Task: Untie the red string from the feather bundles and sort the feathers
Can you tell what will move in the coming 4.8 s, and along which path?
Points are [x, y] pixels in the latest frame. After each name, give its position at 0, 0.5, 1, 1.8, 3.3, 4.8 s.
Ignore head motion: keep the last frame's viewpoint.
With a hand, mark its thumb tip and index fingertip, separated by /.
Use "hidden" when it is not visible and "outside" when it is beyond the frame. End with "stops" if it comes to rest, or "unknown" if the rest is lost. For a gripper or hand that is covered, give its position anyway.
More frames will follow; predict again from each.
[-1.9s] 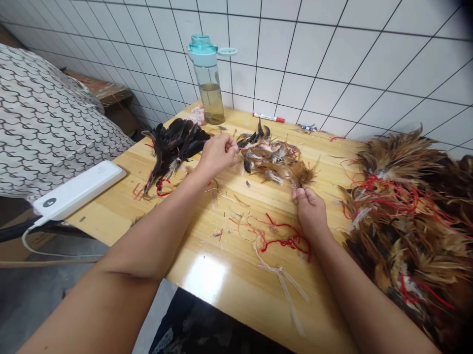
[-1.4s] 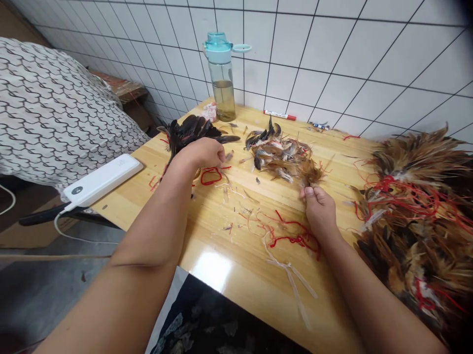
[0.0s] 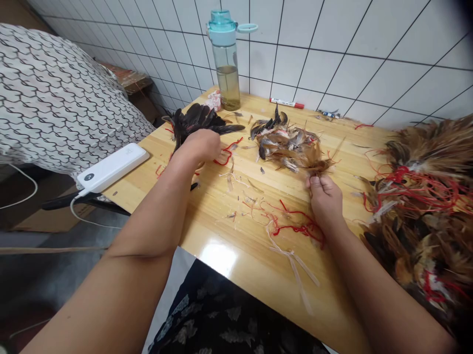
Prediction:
small brown feather bunch: [317, 165] [315, 166] [310, 167] [303, 168] [322, 161] [328, 163]
short red string: [223, 158] [222, 138] [249, 157] [283, 180] [232, 157] [232, 157]
tangle of red strings: [287, 224] [287, 224] [287, 224] [287, 224] [287, 224] [299, 225]
left hand: [220, 152]/[214, 153] [229, 117]/[232, 114] [287, 176]/[290, 176] [282, 176]/[280, 176] [267, 195]/[268, 198] [292, 227]/[295, 216]

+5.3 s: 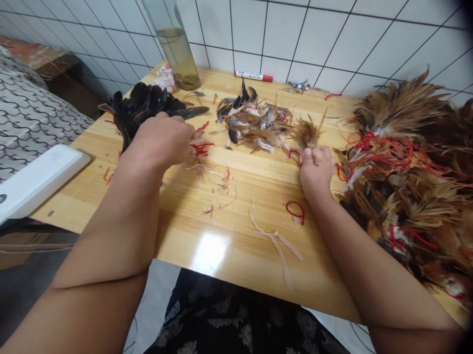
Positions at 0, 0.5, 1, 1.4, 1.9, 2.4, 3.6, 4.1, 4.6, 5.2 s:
small brown feather bunch: [307, 135] [305, 135] [300, 136] [273, 148] [285, 142] [275, 148] [274, 154] [264, 146] [277, 139] [276, 140]
looped red string: [296, 210] [296, 211] [276, 175] [276, 168] [275, 160] hidden hidden hidden [279, 159] [277, 159]
left hand: [201, 145]/[195, 144] [292, 203]/[285, 194] [267, 167]/[271, 171] [251, 152]/[258, 151] [261, 163]/[263, 166] [271, 166]/[267, 173] [271, 167]/[267, 176] [264, 158]/[264, 164] [272, 165]/[272, 174] [274, 165]/[272, 170]
right hand: [306, 147]/[301, 163] [304, 147]/[298, 162] [298, 151]/[294, 166] [274, 162]/[275, 181] [287, 155]/[283, 167] [281, 168]/[276, 173] [279, 169]/[274, 176] [272, 159]/[273, 178] [276, 153]/[279, 171] [265, 171]/[278, 177]

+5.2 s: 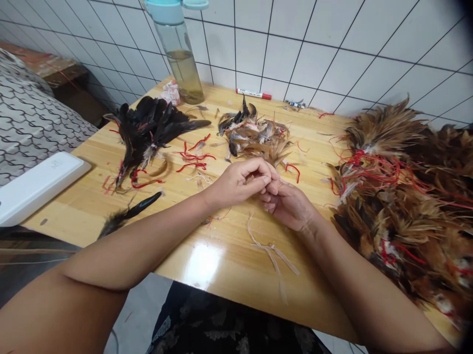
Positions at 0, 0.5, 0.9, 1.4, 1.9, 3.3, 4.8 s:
small brown feather bunch: [273, 157] [277, 165] [273, 159] [275, 164] [276, 167] [276, 171] [270, 157]
looped red string: [275, 174] [274, 173] [273, 173] hidden hidden [273, 183] [261, 175]
left hand: [272, 180]/[270, 185] [272, 176]/[268, 179] [271, 179]/[269, 178] [271, 185]/[270, 185] [267, 188]/[267, 188] [273, 184]/[267, 185] [264, 176]/[264, 173]
right hand: [263, 185]/[275, 191] [267, 187]/[267, 200] [268, 182]/[273, 197] [271, 189]/[266, 203] [265, 192]/[259, 198] [271, 194]/[266, 209] [263, 178]/[266, 189]

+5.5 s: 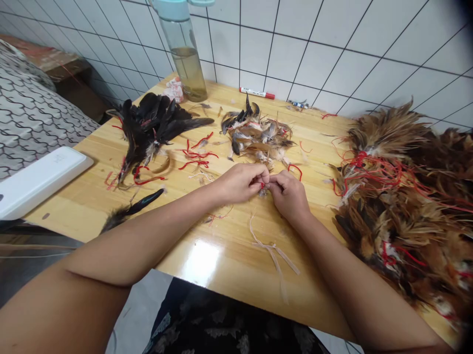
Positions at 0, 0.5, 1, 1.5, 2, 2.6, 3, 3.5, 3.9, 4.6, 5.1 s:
small brown feather bunch: [265, 187] [265, 183] [263, 185] [265, 187] [272, 183] [273, 183] [274, 183] [277, 183] [271, 185] [274, 155] [264, 161]
looped red string: [263, 185] [265, 181] [263, 182] [264, 184] [266, 181] [264, 181] [263, 183] [266, 178] [267, 186] [266, 163] hidden
left hand: [258, 184]/[266, 185] [261, 178]/[267, 180] [261, 177]/[266, 182] [266, 182]/[265, 184] [261, 180]/[261, 182] [256, 180]/[257, 184] [255, 181]/[256, 185] [258, 176]/[261, 175] [269, 192]/[262, 187] [275, 173]/[265, 174] [278, 177]/[274, 175]
right hand: [268, 184]/[262, 187] [268, 181]/[265, 183] [266, 181]/[263, 181] [269, 182]/[265, 186] [275, 177]/[273, 181] [280, 174]/[278, 178] [280, 176]/[278, 179] [280, 176]/[277, 181] [274, 182]/[268, 184] [265, 179]/[270, 184] [273, 181]/[269, 190]

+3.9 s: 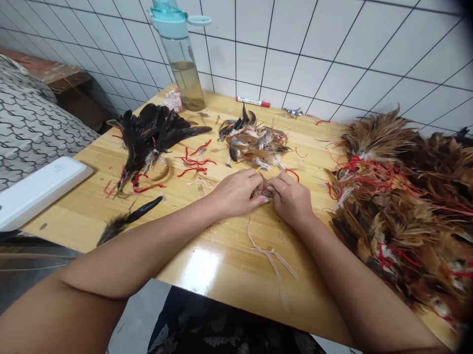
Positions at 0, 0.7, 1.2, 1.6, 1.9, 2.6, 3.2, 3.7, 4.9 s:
small brown feather bunch: [268, 191] [269, 161] [260, 167] [259, 163] [258, 168] [260, 166] [317, 147] outside hidden
looped red string: [264, 192] [262, 169] hidden hidden hidden hidden hidden hidden hidden
left hand: [266, 197]/[259, 193] [271, 179]/[261, 180] [274, 182]/[270, 180] [272, 178]/[264, 184] [270, 183]/[268, 180] [272, 184]/[268, 179] [270, 180]/[266, 174] [270, 186]/[267, 181] [268, 256]/[273, 247]
right hand: [271, 187]/[265, 189] [261, 185]/[267, 189] [269, 186]/[266, 196] [264, 187]/[261, 197] [268, 186]/[268, 196] [266, 186]/[263, 196] [311, 173]/[304, 185] [469, 264]/[457, 274] [339, 263]/[338, 261]

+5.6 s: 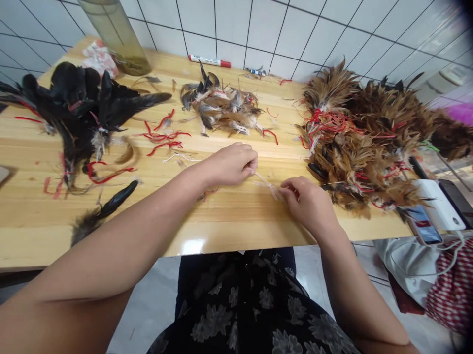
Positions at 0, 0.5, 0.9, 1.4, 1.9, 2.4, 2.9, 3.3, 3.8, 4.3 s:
knotted pale string: [268, 184] [261, 181] [254, 173] stops
left hand: [249, 170]/[251, 173] [255, 172]/[254, 176] [237, 138]/[240, 138] [271, 128]/[270, 133] [251, 109]/[254, 109] [250, 122]/[254, 120] [253, 114]/[254, 118] [244, 113]/[255, 113] [254, 120]/[254, 123] [244, 106]/[246, 113]
right hand: [284, 189]/[282, 190] [276, 151]/[274, 154] [285, 128]/[280, 125] [279, 123]/[272, 120] [276, 131]/[273, 136] [272, 135]/[272, 142] [268, 120]/[272, 129] [271, 118]/[269, 123] [268, 119]/[265, 121] [262, 128]/[262, 130]

